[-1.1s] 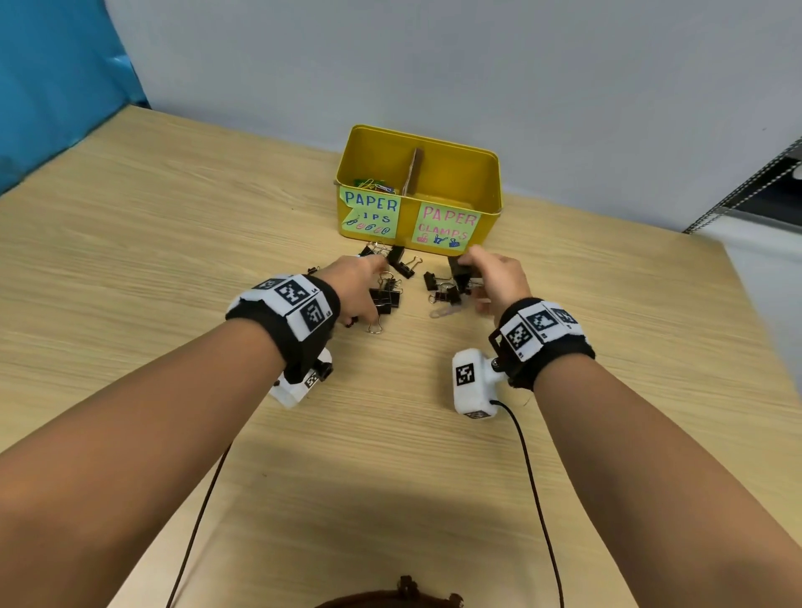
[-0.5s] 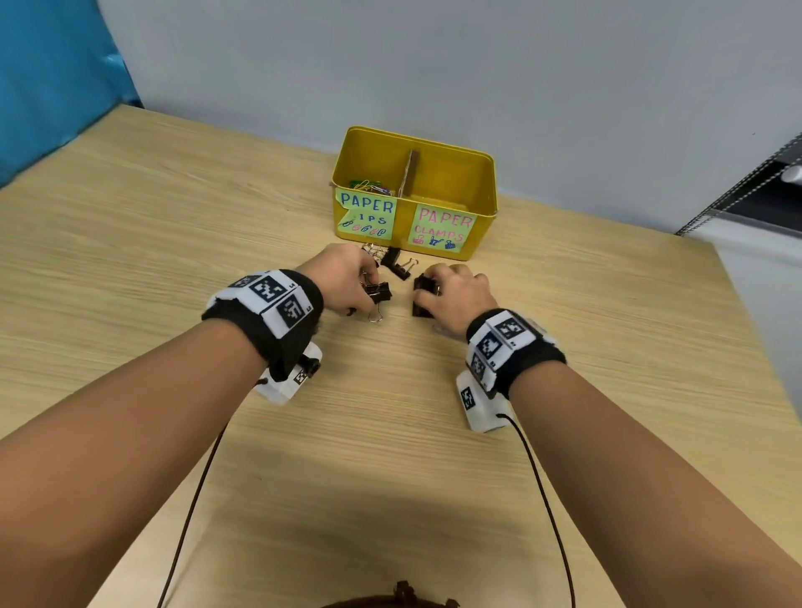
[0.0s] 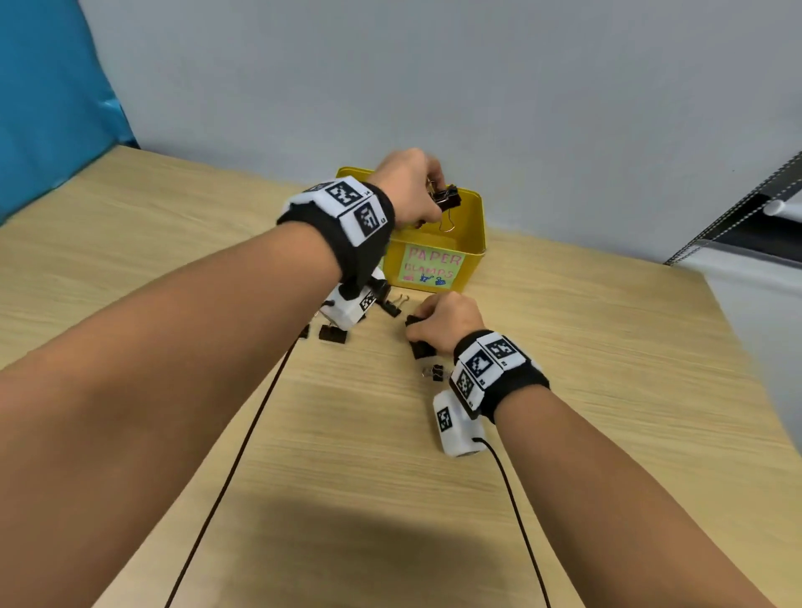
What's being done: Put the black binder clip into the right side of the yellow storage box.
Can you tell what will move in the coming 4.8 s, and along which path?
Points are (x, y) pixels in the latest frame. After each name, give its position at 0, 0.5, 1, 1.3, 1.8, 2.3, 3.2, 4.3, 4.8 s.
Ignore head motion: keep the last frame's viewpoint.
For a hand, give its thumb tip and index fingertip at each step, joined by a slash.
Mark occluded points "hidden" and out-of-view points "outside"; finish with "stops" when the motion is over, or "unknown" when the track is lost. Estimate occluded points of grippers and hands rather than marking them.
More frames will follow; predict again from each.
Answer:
black binder clip: (446, 198) (424, 238) hidden hidden hidden hidden hidden hidden hidden
large black binder clip: (421, 340) (438, 203) (423, 238) stops
light blue binder clip: hidden (339, 307) (345, 316) (344, 321) (351, 333) (388, 244) hidden hidden hidden
bunch of black binder clips: hidden (395, 309) (361, 319) (375, 318) (388, 350) (440, 201) hidden hidden hidden
small black binder clip: (436, 372) (436, 372) (436, 372) (436, 372) (436, 372) (436, 372) hidden (397, 412) (420, 317)
small black binder clip: hidden hidden hidden hidden hidden (427, 394) (420, 391) (420, 362) hidden
large silver paper clip: (436, 380) (436, 380) (436, 380) (436, 380) (436, 380) (436, 380) hidden (413, 422) (413, 419)
left hand: (432, 212)/(442, 189) (368, 222)/(379, 210) (348, 345)/(342, 294) (337, 331)/(350, 309) (345, 349)/(357, 317) (382, 270)/(397, 231) (333, 395)/(335, 356) (398, 401)/(412, 394) (415, 311)/(429, 306)
right hand: (404, 331)/(413, 318) (429, 185)/(441, 178) (357, 336)/(350, 289) (373, 337)/(365, 312) (393, 369)/(379, 339) (431, 224)/(433, 184) (418, 409)/(418, 367) (407, 380)/(414, 351) (453, 334)/(464, 329)

